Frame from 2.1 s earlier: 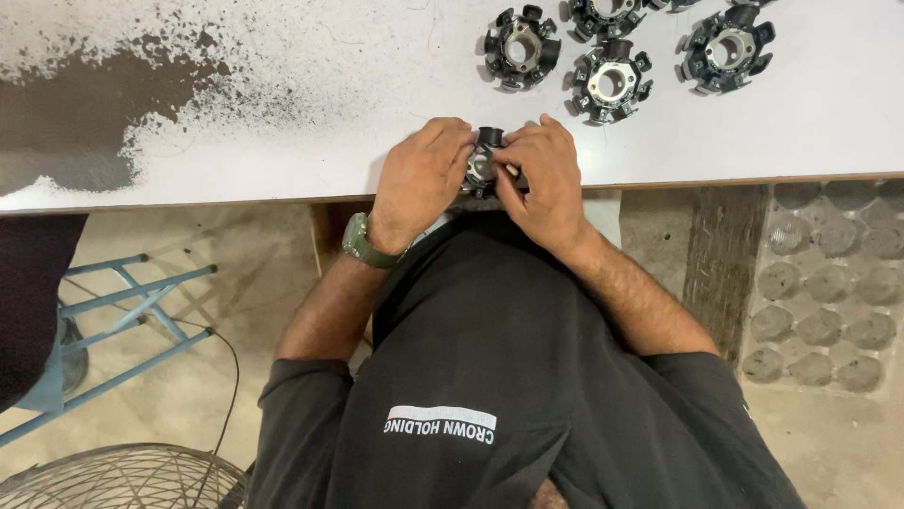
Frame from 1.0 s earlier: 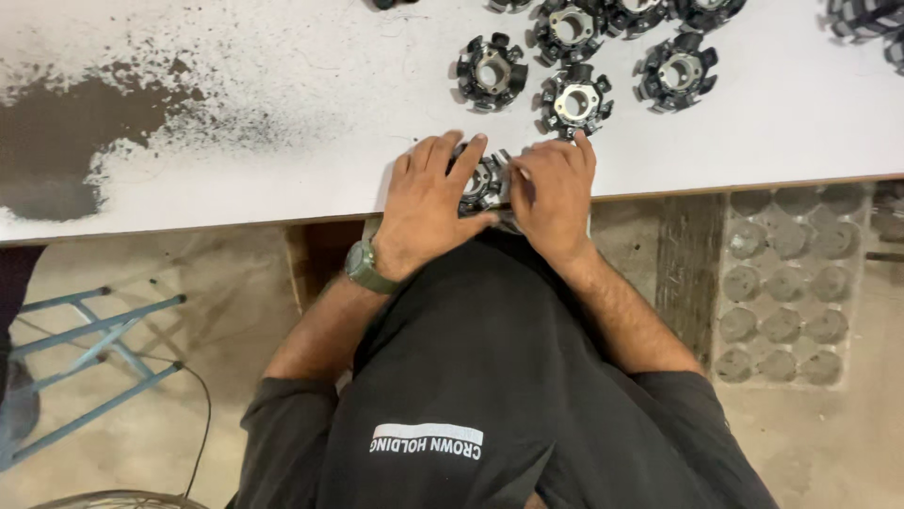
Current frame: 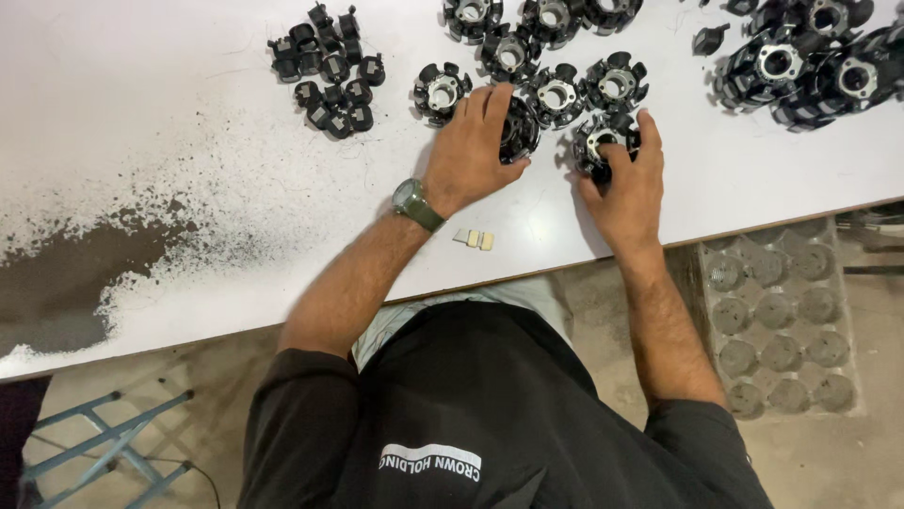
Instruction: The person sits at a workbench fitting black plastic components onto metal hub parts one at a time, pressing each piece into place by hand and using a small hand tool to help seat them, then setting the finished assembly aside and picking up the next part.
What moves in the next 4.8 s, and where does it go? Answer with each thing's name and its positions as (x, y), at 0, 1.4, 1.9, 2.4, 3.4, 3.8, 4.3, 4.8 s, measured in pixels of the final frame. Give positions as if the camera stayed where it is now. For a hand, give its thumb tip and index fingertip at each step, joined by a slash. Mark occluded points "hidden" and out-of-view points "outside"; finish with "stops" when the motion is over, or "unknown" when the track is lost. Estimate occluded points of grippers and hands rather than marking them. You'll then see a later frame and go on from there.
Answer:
black stator with metal hub: (614, 85) (599, 54) hidden hidden hidden hidden hidden hidden
black stator with metal hub: (442, 95) (515, 44) (497, 112) (499, 6) hidden hidden hidden hidden
black stator with metal hub: (551, 17) (551, 17) (545, 16) (625, 24) (713, 90) stops
small blade with taped handle: (475, 239) (475, 239) (475, 239) (475, 239) hidden hidden (329, 317) (478, 198)
left hand: (523, 166)/(504, 85) (537, 83)/outside (517, 147)/(507, 65) (532, 34)/outside (495, 110)/(484, 73) (480, 178)/(496, 134) (327, 367)/(311, 340) (392, 107)/(345, 41)
right hand: (573, 181)/(604, 151) (563, 78)/(596, 46) (515, 55)/(536, 16) (587, 52)/(618, 29) (525, 214)/(530, 205) (521, 89)/(527, 77) (327, 310)/(325, 300) (471, 198)/(473, 186)

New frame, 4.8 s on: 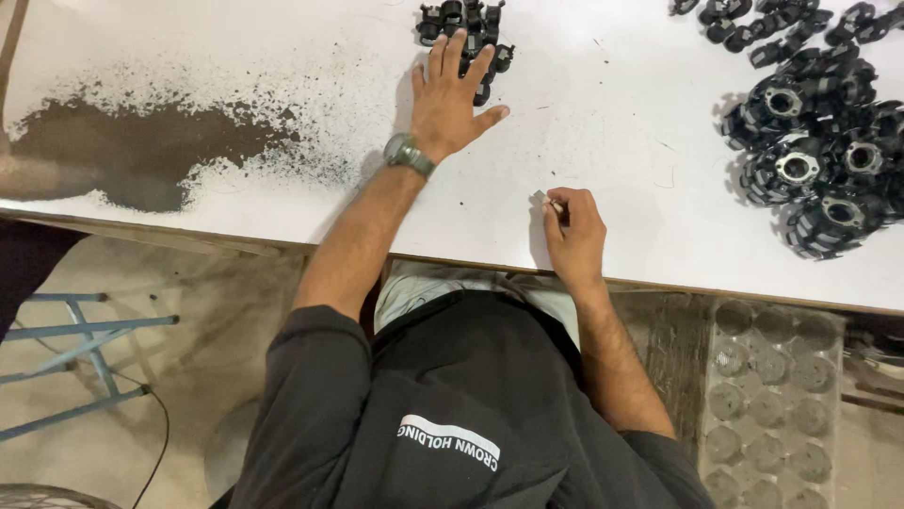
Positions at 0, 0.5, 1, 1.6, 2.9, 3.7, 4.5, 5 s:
small blade with taped handle: (555, 206) (552, 207) (556, 230) (520, 244) stops
small black plastic bobbin: hidden hidden (445, 216) (468, 256) (505, 250) stops
left hand: (513, 103)/(497, 37) (492, 187)/(500, 148) (471, 244)/(448, 234) (479, 259)/(475, 245) (486, 262)/(487, 252) (465, 274)/(465, 264) (492, 256)/(496, 247) (489, 261)/(498, 238)
right hand: (547, 205)/(553, 195) (551, 212)/(555, 202) (555, 238)/(567, 225) (518, 271)/(519, 252) (503, 268)/(519, 253) stops

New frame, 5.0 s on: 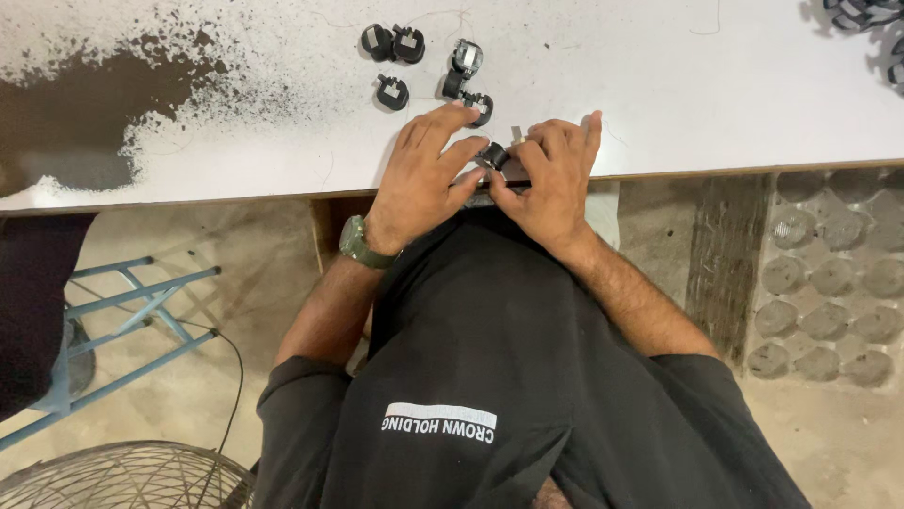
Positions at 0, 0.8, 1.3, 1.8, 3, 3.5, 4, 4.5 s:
small blade with taped handle: (518, 139) (517, 140) (517, 139) (514, 139) (511, 186) (511, 191) stops
left hand: (477, 173)/(482, 143) (479, 161)/(478, 146) (463, 183)/(457, 181) (466, 154)/(462, 152) (475, 169)/(473, 159) (477, 169)/(476, 160) (472, 176)/(472, 173) (473, 172)/(473, 163)
right hand: (496, 174)/(514, 154) (497, 177)/(512, 156) (493, 176)/(511, 157) (489, 174)/(509, 154) (501, 182)/(503, 171) (501, 184)/(502, 176) stops

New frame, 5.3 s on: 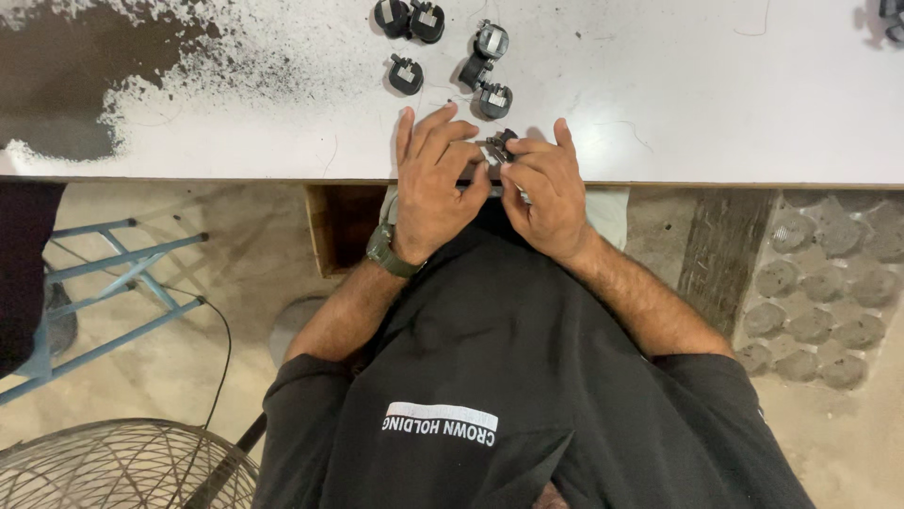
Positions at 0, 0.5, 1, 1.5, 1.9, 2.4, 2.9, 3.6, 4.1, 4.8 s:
small blade with taped handle: (530, 149) (536, 122) (527, 128) (520, 185) (520, 184) (568, 129) (524, 133) (533, 132) (521, 184) (520, 184)
small black plastic bobbin: (503, 144) (509, 145) (505, 153) (514, 151) (515, 150) (667, 46) (667, 46) hidden hidden hidden
small black plastic bobbin: (494, 100) (494, 100) (494, 100) (494, 100) (494, 100) (491, 110) (507, 157) (508, 150) stops
left hand: (483, 163)/(480, 151) (481, 156)/(482, 147) (483, 154)/(480, 143) (491, 163)/(484, 158) (496, 164)/(491, 158) (514, 115)/(484, 93) (490, 167)/(493, 150) (486, 164)/(492, 153) (489, 168)/(486, 152) (496, 166)/(494, 160)
right hand: (513, 171)/(508, 172) (504, 161)/(521, 134) (501, 172)/(517, 143) (516, 184)/(522, 177) (518, 181)/(519, 172) (564, 154)/(556, 137) (505, 176)/(514, 144) (504, 167)/(522, 141) (519, 182)/(520, 171) (514, 179)/(517, 173)

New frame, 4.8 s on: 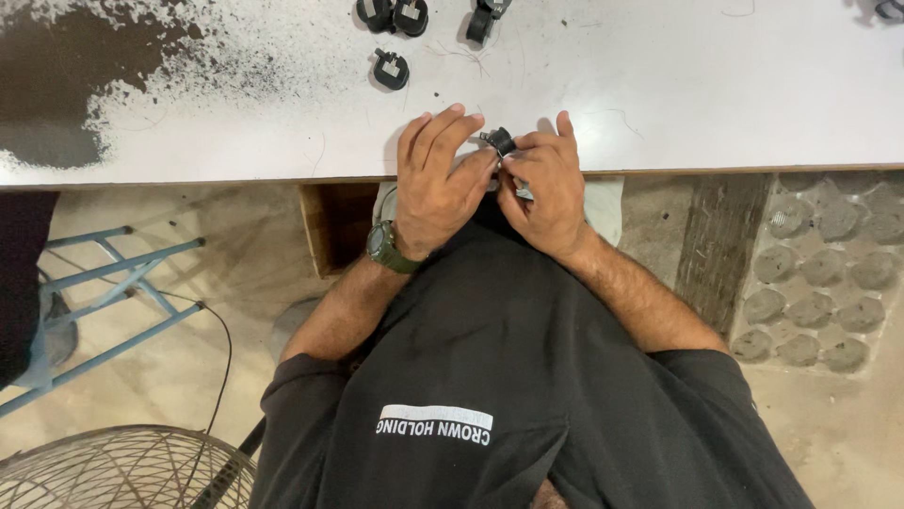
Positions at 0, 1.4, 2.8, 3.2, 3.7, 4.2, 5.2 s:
small blade with taped handle: (513, 177) (525, 110) (526, 138) (508, 183) (508, 184) (509, 177) (522, 115)
small black plastic bobbin: (479, 27) (479, 27) (479, 27) (479, 27) (479, 27) (479, 27) (499, 140)
left hand: (487, 159)/(485, 152) (483, 149)/(486, 136) (473, 160)/(468, 154) (470, 164)/(468, 157) (471, 163)/(466, 157) (479, 158)/(473, 147) (487, 169)/(508, 152)
right hand: (506, 171)/(508, 165) (506, 155)/(512, 124) (508, 173)/(510, 153) (505, 182)/(504, 175) (504, 180)/(502, 173) (516, 165)/(511, 161) (508, 165)/(514, 133)

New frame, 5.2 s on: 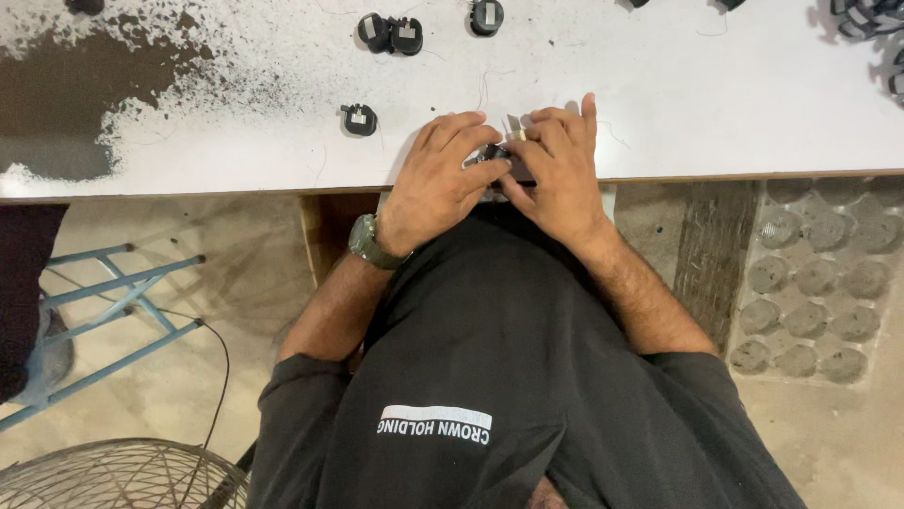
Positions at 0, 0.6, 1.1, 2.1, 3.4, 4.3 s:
small blade with taped handle: (516, 130) (519, 127) (509, 182) (511, 188) (532, 124) (518, 133)
left hand: (482, 181)/(502, 165) (444, 222)/(446, 202) (478, 169)/(475, 155) (483, 163)/(482, 161) (470, 164)/(466, 126) (469, 165)/(470, 154)
right hand: (503, 178)/(508, 147) (499, 173)/(512, 146) (503, 181)/(508, 169) (501, 183)/(501, 171) (510, 167)/(512, 141) (491, 179)/(501, 152)

